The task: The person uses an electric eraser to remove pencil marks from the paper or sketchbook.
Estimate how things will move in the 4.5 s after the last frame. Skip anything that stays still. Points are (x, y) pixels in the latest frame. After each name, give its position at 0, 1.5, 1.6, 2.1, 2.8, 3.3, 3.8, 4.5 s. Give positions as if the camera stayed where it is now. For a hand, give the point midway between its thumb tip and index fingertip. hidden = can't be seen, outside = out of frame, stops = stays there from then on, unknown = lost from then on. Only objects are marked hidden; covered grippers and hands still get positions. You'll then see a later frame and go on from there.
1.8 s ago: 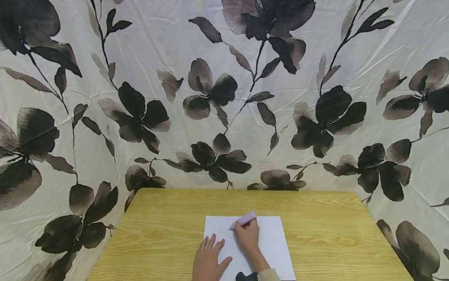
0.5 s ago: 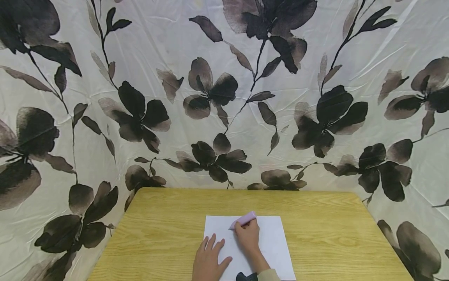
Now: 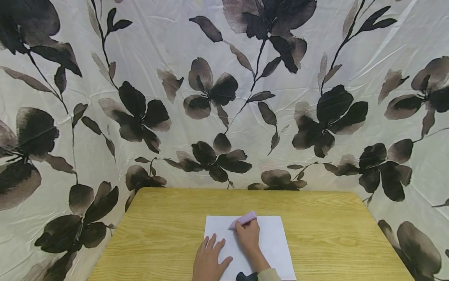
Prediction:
lilac electric eraser: (244, 219) (283, 232) (283, 232) (282, 232) (287, 233) (283, 234) (282, 234) (285, 232)
right hand: (235, 219) (272, 230) (272, 230) (271, 232) (275, 231) (272, 233) (271, 233) (273, 230)

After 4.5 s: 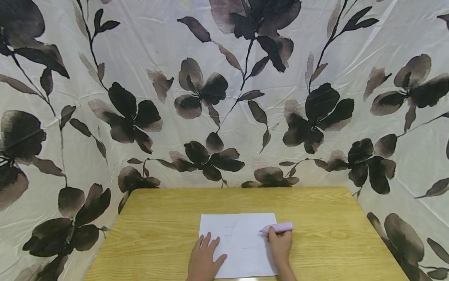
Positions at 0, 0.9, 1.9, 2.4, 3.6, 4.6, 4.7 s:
lilac electric eraser: (278, 228) (273, 230) stops

